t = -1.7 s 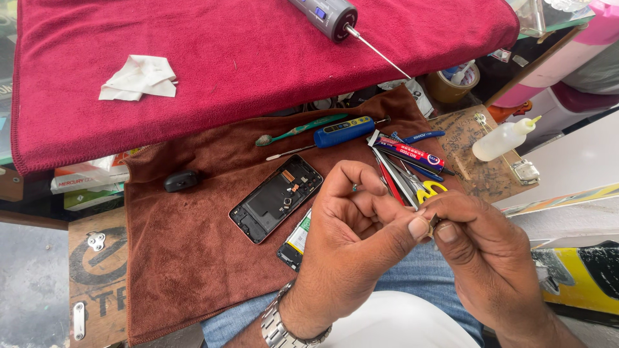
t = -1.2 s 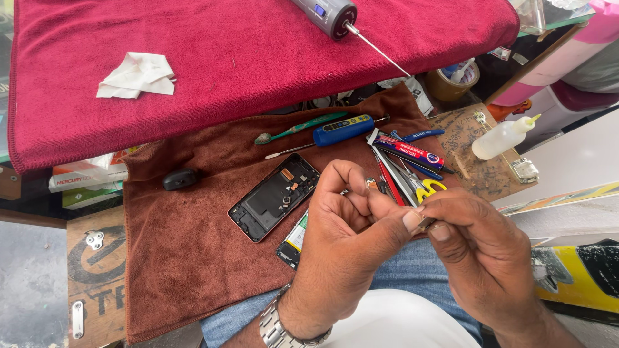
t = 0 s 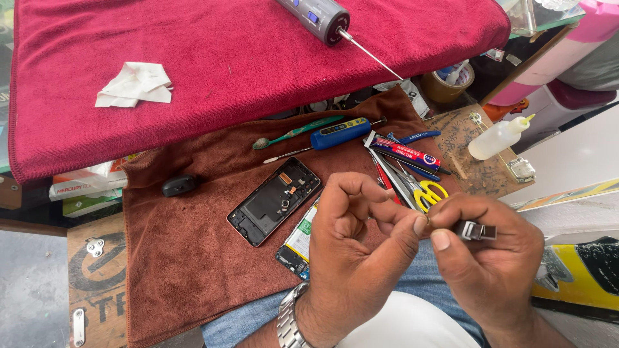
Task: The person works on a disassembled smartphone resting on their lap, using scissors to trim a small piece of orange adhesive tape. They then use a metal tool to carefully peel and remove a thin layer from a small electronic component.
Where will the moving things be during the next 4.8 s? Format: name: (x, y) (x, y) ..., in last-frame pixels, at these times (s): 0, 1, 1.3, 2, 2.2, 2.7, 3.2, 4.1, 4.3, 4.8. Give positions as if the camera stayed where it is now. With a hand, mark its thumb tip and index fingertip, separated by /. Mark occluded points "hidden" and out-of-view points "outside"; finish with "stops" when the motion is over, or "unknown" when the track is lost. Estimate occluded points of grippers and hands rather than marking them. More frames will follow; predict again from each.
small phone component with orange tape: (427, 223) (430, 223) (436, 233) (431, 223) (436, 224) (434, 238) (436, 242) (431, 238) (429, 235) (433, 241)
metal nail clipper: (474, 231) (483, 231) (470, 238) (469, 215) (486, 227) (445, 227) (441, 231) (434, 231) (443, 228) (442, 233)
left hand: (414, 224)/(384, 197) (418, 226)/(387, 201) (433, 236)/(400, 215) (424, 227)/(440, 209) (427, 227)/(439, 211) (422, 239)/(401, 196) (422, 241)/(394, 205) (419, 234)/(383, 208) (411, 230)/(375, 207) (417, 239)/(377, 211)
right hand: (442, 233)/(440, 226) (449, 226)/(441, 225) (444, 230)/(440, 234) (470, 230)/(448, 198) (459, 236)/(447, 208) (459, 230)/(433, 222) (451, 236)/(425, 232) (450, 231)/(437, 214) (447, 237)/(444, 216) (452, 238)/(428, 225)

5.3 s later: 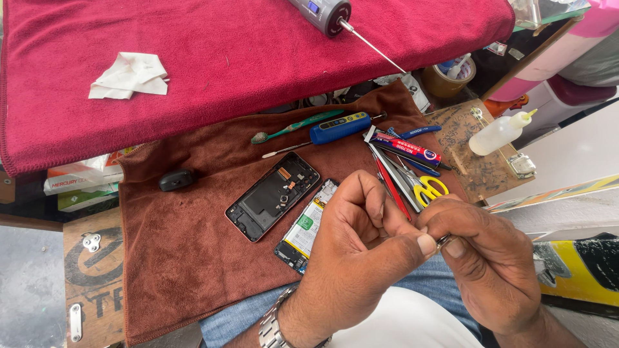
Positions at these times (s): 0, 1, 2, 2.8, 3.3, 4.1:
small phone component with orange tape: (436, 246) (438, 249) (433, 246) (431, 231) (432, 220) (442, 219)
metal nail clipper: (444, 240) (443, 244) (439, 242) (467, 224) (461, 219) (508, 249)
left hand: (424, 242)/(380, 214) (425, 243)/(379, 218) (420, 237)/(376, 215) (412, 226)/(369, 213) (418, 220)/(393, 208) (437, 227)/(429, 208)
right hand: (453, 242)/(428, 234) (451, 247)/(427, 240) (446, 245)/(423, 235) (469, 241)/(447, 216) (447, 228)/(433, 225) (456, 224)/(498, 199)

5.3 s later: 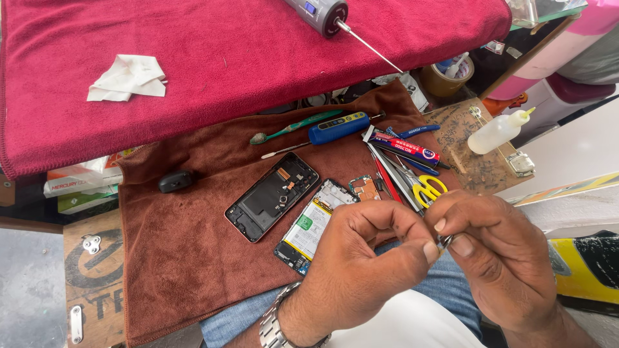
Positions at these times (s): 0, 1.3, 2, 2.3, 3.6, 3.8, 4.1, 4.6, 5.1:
small phone component with orange tape: (438, 246) (436, 245) (435, 248) (431, 239) (429, 236) stops
metal nail clipper: (445, 240) (452, 232) (441, 238) (470, 228) (439, 230) (439, 231) (438, 233) (434, 234) (441, 229)
left hand: (432, 254)/(427, 254) (426, 247)/(425, 249) (421, 244)/(429, 248) (421, 241)/(425, 240) (416, 238)/(420, 241) stops
right hand: (462, 241)/(446, 232) (468, 235)/(456, 219) (457, 240)/(443, 226) (454, 246)/(447, 222) (451, 234)/(443, 215) (448, 236)/(441, 219) (444, 239)/(437, 222) (442, 237)/(433, 226) (450, 233)/(446, 223)

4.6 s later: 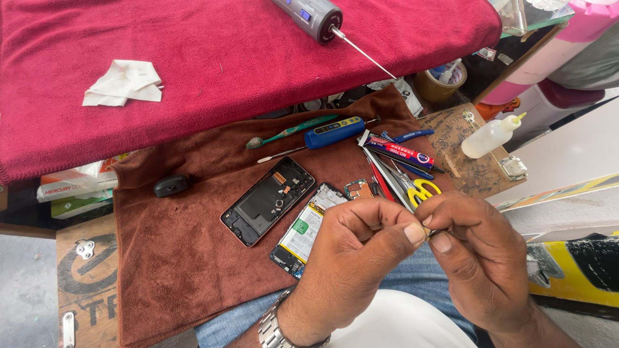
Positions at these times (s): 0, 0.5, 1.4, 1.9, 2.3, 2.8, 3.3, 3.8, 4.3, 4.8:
small phone component with orange tape: (427, 232) (430, 230) (429, 223) (429, 223) (431, 222) (428, 216) (428, 217) (427, 216) (420, 204) (412, 195)
metal nail clipper: (435, 232) (442, 227) (436, 225) (439, 230) (468, 228) (479, 219) (472, 228) (482, 222) (430, 176) (390, 141)
red and blue glue tube: (399, 151) (399, 151) (399, 151) (399, 151) (399, 151) (399, 151) (399, 151) (399, 151) (401, 148) (413, 155)
left hand: (413, 231)/(420, 235) (417, 231)/(419, 236) (418, 226)/(420, 232) (414, 225)/(420, 232) (422, 226)/(422, 232) (418, 220)/(426, 222) (415, 217)/(423, 218) (411, 214)/(420, 216) (411, 206)/(419, 206) (404, 199)/(410, 201)
right hand: (442, 235)/(434, 224) (450, 231)/(447, 221) (442, 230)/(440, 212) (448, 238)/(442, 217) (440, 234)/(439, 222) (454, 225)/(445, 217) (444, 232)/(437, 227) (438, 231)/(445, 221) (418, 154)/(429, 135) (455, 124)/(458, 118)

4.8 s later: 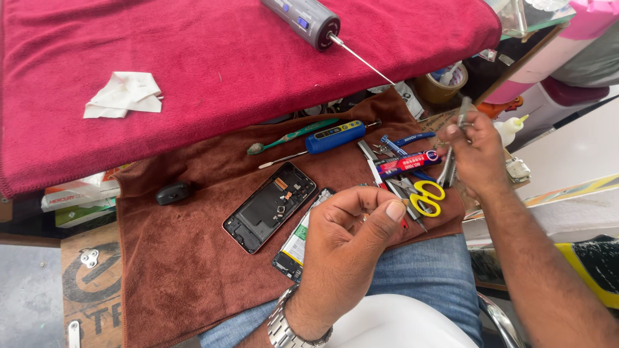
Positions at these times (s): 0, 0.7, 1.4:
right hand: (451, 130)/(454, 124) (463, 139)/(470, 124) (455, 140)/(444, 154)

